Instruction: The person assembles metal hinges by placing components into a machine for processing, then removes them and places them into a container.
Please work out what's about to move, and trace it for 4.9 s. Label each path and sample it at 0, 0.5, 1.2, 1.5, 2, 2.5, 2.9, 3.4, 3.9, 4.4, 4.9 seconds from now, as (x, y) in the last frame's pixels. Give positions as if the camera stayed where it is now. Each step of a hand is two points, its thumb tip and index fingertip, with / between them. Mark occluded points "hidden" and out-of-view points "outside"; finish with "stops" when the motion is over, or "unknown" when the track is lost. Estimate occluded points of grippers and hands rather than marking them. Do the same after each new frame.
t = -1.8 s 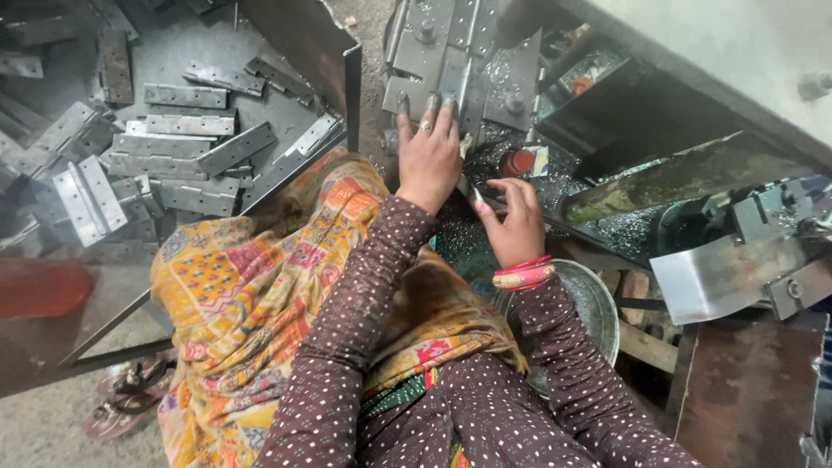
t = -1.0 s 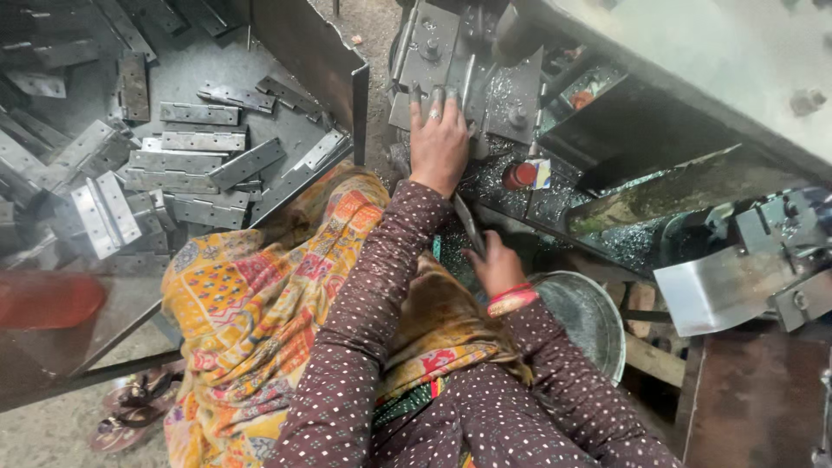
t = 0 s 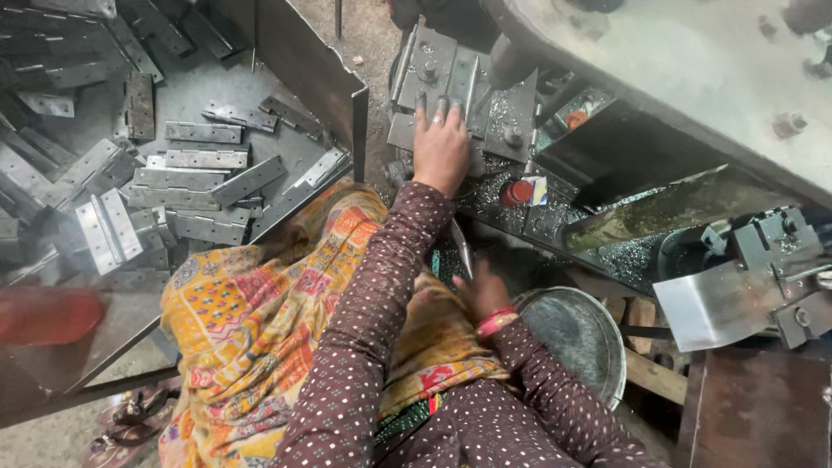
bent metal lever handle: (462, 247) (465, 247) (477, 237) (473, 231) (474, 228) (465, 233) (461, 235) (467, 226) (462, 237) (461, 229) (465, 229)
steel hinge: (469, 88) (472, 76) (474, 191) (472, 137) (468, 151) (467, 125) (460, 127) (460, 155) (466, 122) (463, 102) (466, 93)
left hand: (459, 134)/(457, 121) (458, 111)/(458, 107) (456, 201)/(457, 188) (470, 159)/(468, 155) (460, 192)/(450, 162) (456, 165)/(453, 144) (453, 167)/(452, 149) (451, 196)/(445, 180) (454, 162)/(452, 146) (460, 137)/(452, 125) (463, 135)/(457, 124)
right hand: (452, 276)/(477, 261) (456, 276)/(481, 259) (484, 238)/(517, 203) (494, 236)/(544, 201) (488, 237)/(527, 198) (454, 275)/(481, 243) (458, 269)/(483, 245) (460, 266)/(489, 242) (453, 271)/(477, 254) (454, 267)/(477, 252) (456, 266)/(482, 246)

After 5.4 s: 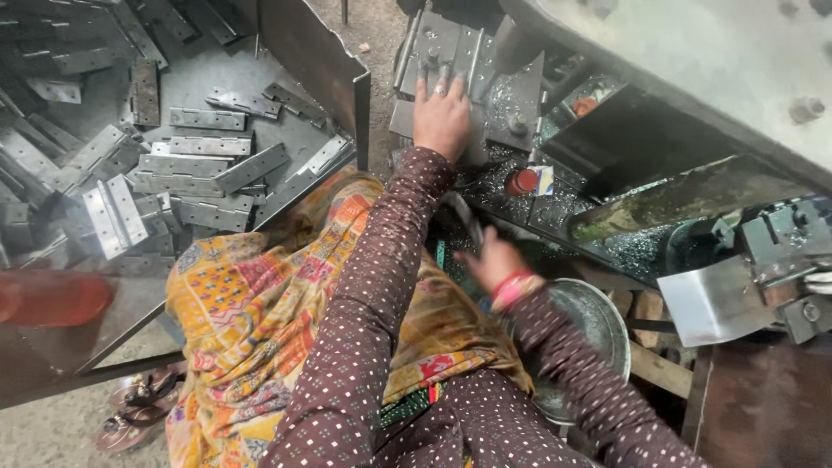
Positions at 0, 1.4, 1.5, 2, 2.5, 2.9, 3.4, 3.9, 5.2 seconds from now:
bent metal lever handle: (468, 221) (471, 231) (470, 229) (467, 218) (461, 223) (466, 221) (464, 222) (464, 229) (454, 242)
steel hinge: (251, 169) (320, 116) (375, 102) (455, 128) (456, 112) (461, 110) (458, 97) (465, 103) (465, 65)
left hand: (464, 108)/(462, 93) (301, 125)/(290, 102) (357, 118)/(352, 96) (460, 167)/(445, 145) (454, 141)/(448, 121) (457, 154)/(448, 129) (453, 143)/(448, 122) (455, 145)/(452, 127) (455, 107)/(453, 96)
right hand: (459, 258)/(489, 237) (462, 253)/(487, 217) (460, 254)/(484, 219) (454, 252)/(481, 212) (451, 259)/(474, 222) (458, 255)/(485, 236) (458, 259)/(486, 241) (456, 264)/(483, 248) (449, 275)/(469, 259)

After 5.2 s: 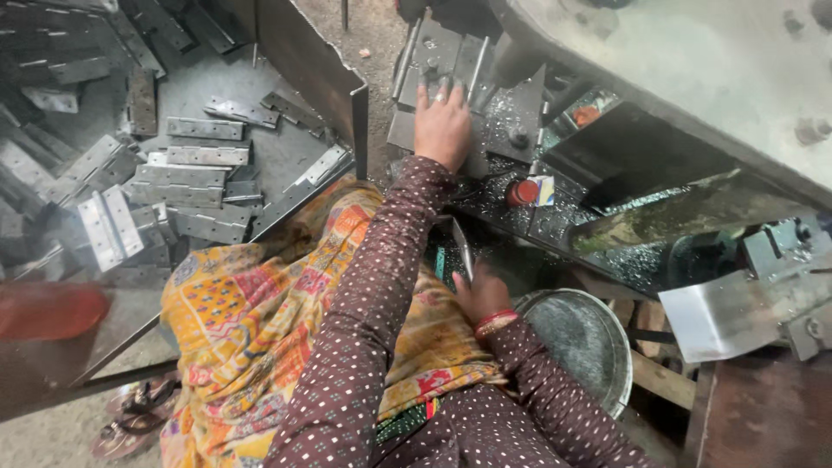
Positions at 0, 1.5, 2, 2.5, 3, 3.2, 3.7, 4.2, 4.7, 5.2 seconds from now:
bent metal lever handle: (462, 246) (479, 230) (471, 230) (469, 231) (473, 227) (473, 230) (478, 223) (489, 225) (491, 229) (481, 228)
steel hinge: (476, 70) (471, 128) (473, 121) (472, 98) (476, 86) (476, 85) (484, 69) stops
steel hinge: (179, 177) (179, 177) (179, 177) (179, 177) (179, 177) (179, 177) (179, 177) (179, 177) (189, 166) (162, 169)
left hand: (465, 112)/(462, 100) (464, 163)/(458, 135) (461, 161)/(457, 136) (463, 147)/(458, 120) (471, 131)/(466, 118) (471, 129)/(466, 112) (477, 113)/(472, 100) (359, 142)/(357, 119) (154, 168)/(145, 144) (226, 168)/(227, 157)
right hand: (456, 279)/(476, 263) (493, 237)/(524, 209) (464, 267)/(491, 247) (464, 270)/(490, 254) (464, 260)/(492, 245) (463, 264)/(488, 252) (468, 259)/(498, 245) (480, 259)/(512, 247) (483, 264)/(515, 251) (472, 260)/(502, 246)

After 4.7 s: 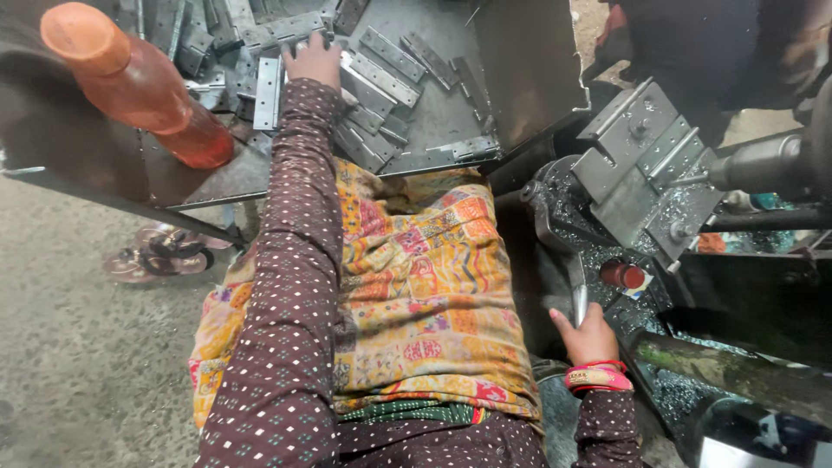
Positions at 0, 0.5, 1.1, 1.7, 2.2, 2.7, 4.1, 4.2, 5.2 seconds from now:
bent metal lever handle: (577, 286) (567, 281) (568, 277) (548, 286) (553, 281) (546, 283) (603, 286) (599, 283) (567, 275)
steel hinge: (360, 85) (394, 79) (634, 195) (634, 194) (649, 169) (657, 163) (626, 179) (624, 182) (650, 176)
left hand: (330, 69)/(336, 46) (431, 107)/(439, 99) (596, 231)/(608, 211) (594, 224)/(604, 205) (607, 208)/(613, 190) (615, 198)/(615, 183) (656, 210)/(666, 196) (630, 208)/(639, 186) (617, 204)/(619, 184)
right hand: (553, 312)/(586, 317) (544, 303)/(575, 307) (542, 301)/(576, 300) (525, 308)/(554, 307) (530, 304)/(556, 306) (521, 311)/(550, 306) (616, 289)/(687, 291) (615, 287)/(683, 288) (546, 302)/(576, 300)

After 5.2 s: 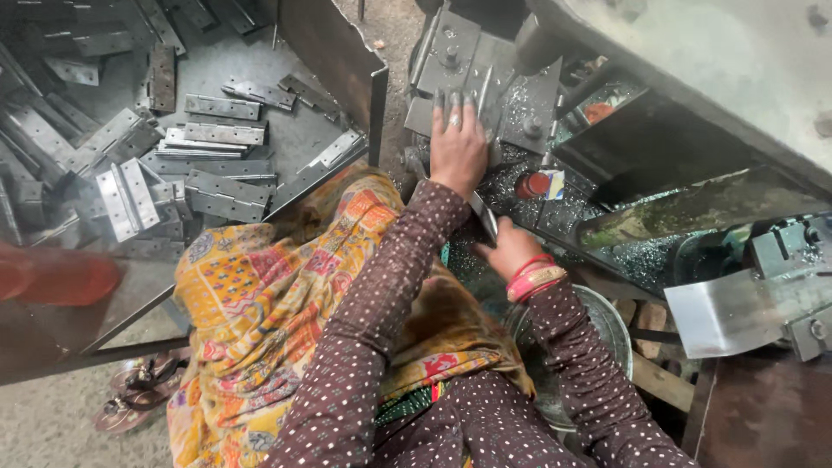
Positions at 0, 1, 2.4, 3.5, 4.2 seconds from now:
steel hinge: (484, 95) (494, 62) stops
steel hinge: (227, 198) (227, 198) (229, 214) (489, 141) (484, 133)
left hand: (477, 134)/(470, 114) (481, 115)/(478, 99) (239, 198)/(240, 170) (478, 182)/(469, 156) (471, 172)/(468, 149)
right hand: (477, 250)/(503, 233) (473, 246)/(503, 231) (489, 242)/(513, 212) (472, 255)/(499, 217) (470, 261)/(501, 239)

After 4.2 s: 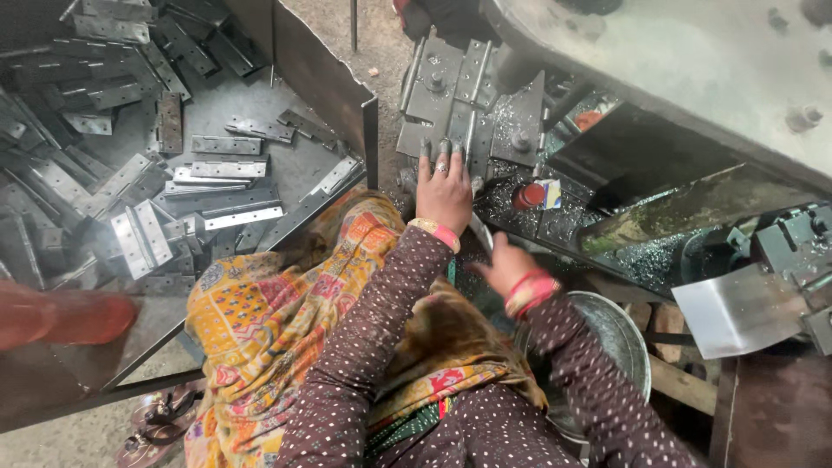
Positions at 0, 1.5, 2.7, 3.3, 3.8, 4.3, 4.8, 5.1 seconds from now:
steel hinge: (468, 140) (476, 97) (470, 83) (471, 78) (470, 106) (472, 160) (453, 130) (471, 132)
left hand: (463, 180)/(459, 157) (469, 137)/(465, 122) (462, 115)/(460, 103) (459, 114)/(457, 99) (457, 151)/(455, 140) (476, 180)/(480, 170) (450, 159)/(432, 135) (466, 167)/(461, 144)
right hand: (469, 266)/(499, 243) (468, 275)/(494, 259) (462, 267)/(491, 253) (461, 271)/(488, 256) (465, 255)/(497, 245) stops

